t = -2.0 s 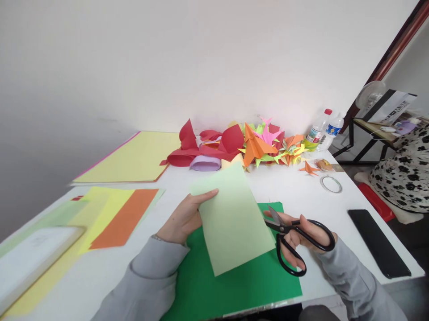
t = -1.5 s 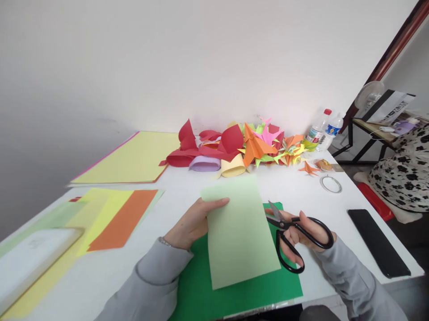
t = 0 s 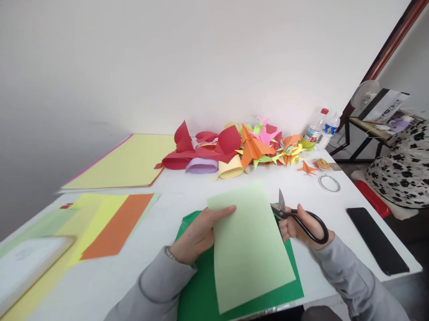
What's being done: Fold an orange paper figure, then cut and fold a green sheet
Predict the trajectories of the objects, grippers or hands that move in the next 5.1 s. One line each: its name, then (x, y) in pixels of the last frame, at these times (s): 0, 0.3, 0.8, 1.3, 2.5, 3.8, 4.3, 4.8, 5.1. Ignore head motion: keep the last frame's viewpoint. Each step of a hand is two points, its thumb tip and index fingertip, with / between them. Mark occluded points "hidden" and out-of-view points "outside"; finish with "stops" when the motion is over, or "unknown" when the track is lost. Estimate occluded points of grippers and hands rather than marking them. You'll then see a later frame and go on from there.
light green paper sheet: (250, 244) (257, 247) (258, 244) (260, 240) (249, 231) (246, 229) (244, 228) (243, 233) (243, 240)
left hand: (239, 209)/(242, 203) (244, 210)/(244, 202) (242, 209)/(243, 204) (241, 208)/(241, 204) (234, 202)/(235, 197) (234, 199)/(233, 190) (232, 199)/(231, 188) (234, 202)/(235, 194) (236, 206)/(237, 199)
right hand: (296, 203)/(266, 211) (297, 198)/(266, 213) (298, 196)/(263, 205) (299, 199)/(264, 202) (304, 205)/(270, 217) (300, 204)/(265, 214) (299, 198)/(264, 214) (298, 204)/(271, 222) (297, 201)/(264, 212)

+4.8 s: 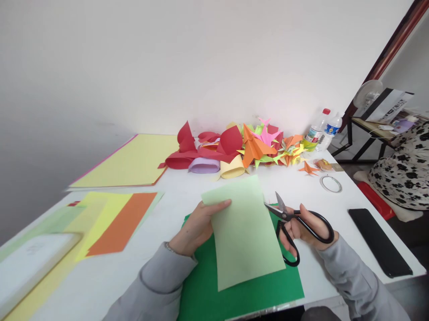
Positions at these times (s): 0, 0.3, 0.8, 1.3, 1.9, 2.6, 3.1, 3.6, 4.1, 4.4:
black-handled scissors: (292, 220) (291, 221) (292, 217) (293, 215) stops
light green paper sheet: (244, 232) (244, 239) (247, 251) (259, 251) (263, 249) (263, 248) (266, 252) (265, 251) (264, 247) (265, 253)
left hand: (235, 201)/(236, 194) (237, 205)/(239, 199) (242, 213)/(248, 212) (245, 213)/(250, 211) (248, 214)/(251, 212) (240, 209)/(246, 207) (246, 210)/(249, 206) (245, 209)/(248, 204) (243, 208)/(244, 202) (247, 211)/(249, 206)
right hand: (299, 203)/(272, 222) (298, 201)/(265, 212) (300, 198)/(270, 217) (301, 199)/(275, 216) (300, 197)/(271, 207) (304, 196)/(268, 204) (303, 200)/(270, 202) (302, 198)/(270, 200) (306, 196)/(271, 199) (302, 197)/(269, 198)

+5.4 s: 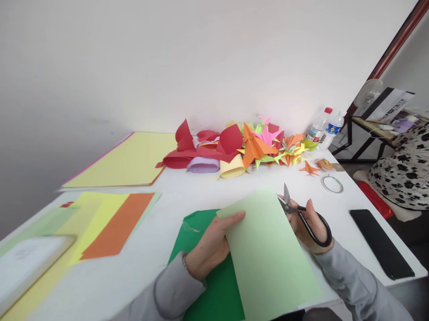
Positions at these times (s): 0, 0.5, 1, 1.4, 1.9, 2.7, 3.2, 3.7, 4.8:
left hand: (247, 212)/(249, 208) (244, 210)/(248, 212) (238, 210)/(244, 211) (246, 212)/(251, 211) (248, 211)/(251, 213) (248, 211)/(250, 213) (250, 212)/(252, 216) (248, 212)/(250, 215) (246, 211)/(248, 213)

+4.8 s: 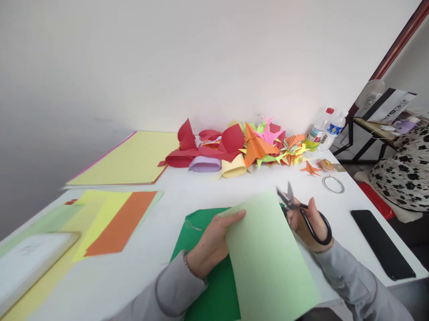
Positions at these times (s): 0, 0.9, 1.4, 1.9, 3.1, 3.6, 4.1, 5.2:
black-handled scissors: (297, 210) (307, 194) (325, 193) (330, 195) stops
light green paper sheet: (267, 254) (250, 221) (251, 222) (252, 217) (273, 178) (268, 184) (265, 187) (250, 201)
light green paper offcut: hidden hidden hidden hidden (142, 183) hidden hidden (120, 197)
left hand: (247, 210)/(250, 212) (231, 195)/(236, 193) (237, 204)/(239, 191) (233, 199)/(236, 185) (154, 196)/(140, 191) unknown
right hand: (314, 193)/(281, 193) (305, 197)/(311, 187) (327, 198)/(329, 191) (272, 204)/(275, 202) (291, 184)/(290, 186) (287, 187)/(287, 189) (285, 188)/(285, 190) (275, 206)/(265, 202)

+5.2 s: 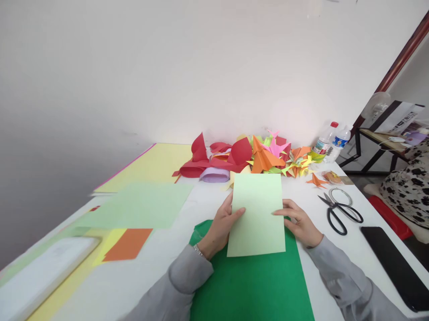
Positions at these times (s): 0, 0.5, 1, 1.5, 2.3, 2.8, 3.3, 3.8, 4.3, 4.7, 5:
light green paper sheet: (257, 214) (272, 240) (276, 213) (266, 204) (257, 199) (258, 204) (258, 208) (258, 209) (258, 210) (259, 209) (262, 210)
left hand: (248, 207)/(243, 189) (236, 200)/(247, 192) (248, 213)/(252, 207) (242, 234)/(232, 182) (240, 210)/(241, 207) (242, 207)/(241, 206) (241, 207)/(239, 203) (244, 207)/(242, 204) stops
right hand: (281, 220)/(272, 215) (289, 216)/(286, 219) (292, 203)/(289, 214) (290, 202)/(291, 190) (288, 207)/(288, 211) (284, 206)/(289, 212) (286, 206)/(286, 207) (288, 203)/(288, 208) (289, 203)/(290, 212) stops

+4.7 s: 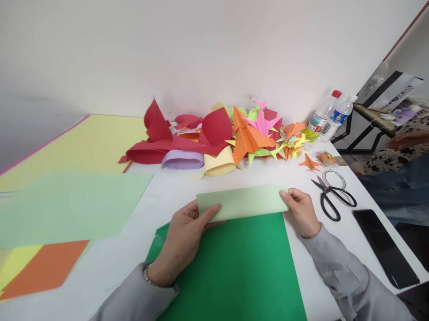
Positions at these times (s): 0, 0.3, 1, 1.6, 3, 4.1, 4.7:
left hand: (223, 204)/(222, 196) (222, 205)/(223, 198) (222, 206)/(224, 199) (221, 204)/(224, 198) (232, 214)/(233, 202) (222, 220)/(237, 203) (220, 221)/(238, 204)
right hand: (280, 193)/(282, 202) (281, 194)/(284, 202) (281, 193)/(283, 198) (280, 194)/(282, 200) (271, 191)/(273, 199) (267, 207)/(266, 194) (267, 208)/(266, 196)

